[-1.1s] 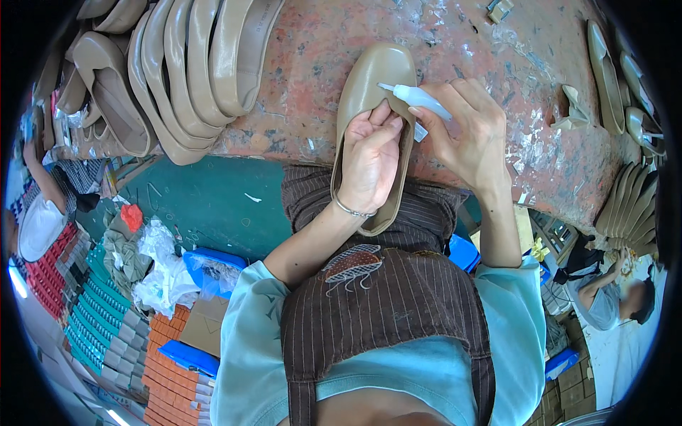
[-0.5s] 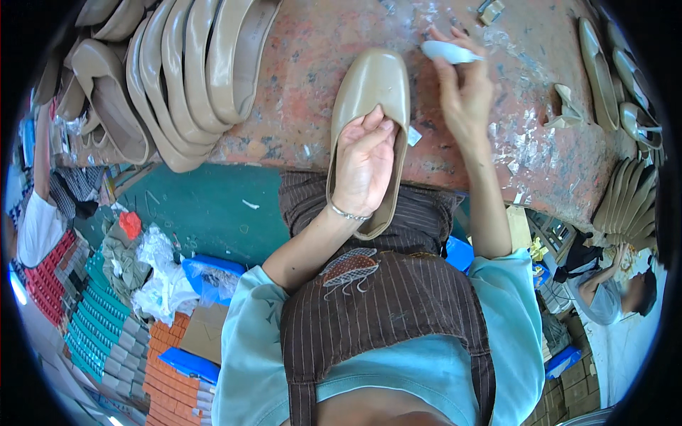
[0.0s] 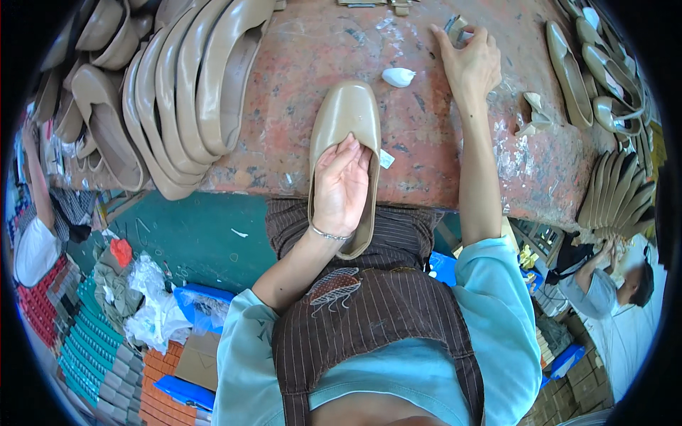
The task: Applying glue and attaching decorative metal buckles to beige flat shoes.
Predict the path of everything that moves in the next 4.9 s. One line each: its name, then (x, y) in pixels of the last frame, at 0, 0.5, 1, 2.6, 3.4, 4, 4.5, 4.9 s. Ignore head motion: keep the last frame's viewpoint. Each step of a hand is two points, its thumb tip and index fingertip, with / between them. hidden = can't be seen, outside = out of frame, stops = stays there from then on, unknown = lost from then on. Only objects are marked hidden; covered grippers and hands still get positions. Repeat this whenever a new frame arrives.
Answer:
metal buckle on beige strap: (459, 30) (421, 110) (335, 126) hidden hidden hidden hidden hidden
nested stack of beige shoes: (617, 195) (617, 195) (617, 195) (617, 195) (614, 192) (610, 201) (611, 47) (145, 93)
left hand: (348, 145)/(349, 135) (347, 139)/(355, 134) (346, 137)/(357, 123) unknown
right hand: (452, 32)/(471, 32) (444, 116)/(438, 106) (363, 117)/(363, 113) (422, 117)/(427, 85) (585, 198)/(607, 214) (590, 208)/(604, 227) (571, 217)/(628, 170) (163, 124)/(167, 100)

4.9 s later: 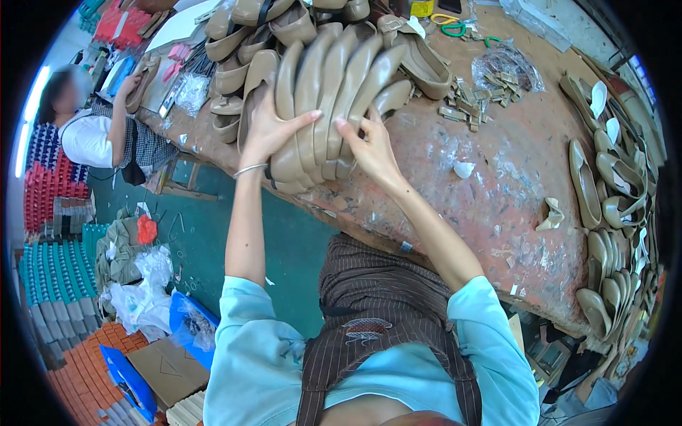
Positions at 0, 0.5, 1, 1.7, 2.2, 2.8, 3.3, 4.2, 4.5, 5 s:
small white glue bottle: (464, 169) (464, 169) (464, 169) (464, 215) (447, 212) (444, 210) (499, 195) (506, 179) stops
nested stack of beige shoes: (325, 101) (318, 105) (303, 119) stops
beige flat shoe: hidden (441, 138) (419, 211) (412, 225) stops
metal buckle on beige strap: hidden hidden hidden hidden hidden hidden hidden (478, 117) (435, 198) (425, 202)
left hand: (316, 113)/(288, 80) (308, 118)/(265, 90) (421, 226)/(415, 205) (417, 211)/(420, 206) (426, 214)/(429, 208) (426, 213)/(429, 209) (427, 213)/(427, 209) (423, 213)/(423, 209) (419, 208)/(427, 200) (419, 207)/(428, 198)
right hand: (339, 124)/(339, 115) (421, 204)/(427, 198) (468, 206)/(482, 196) (454, 225)/(460, 211) (441, 221)/(449, 210) (441, 216)/(448, 209) (485, 200)/(489, 193) (476, 128)/(479, 109) (445, 199)/(447, 196) (434, 200)/(437, 201)

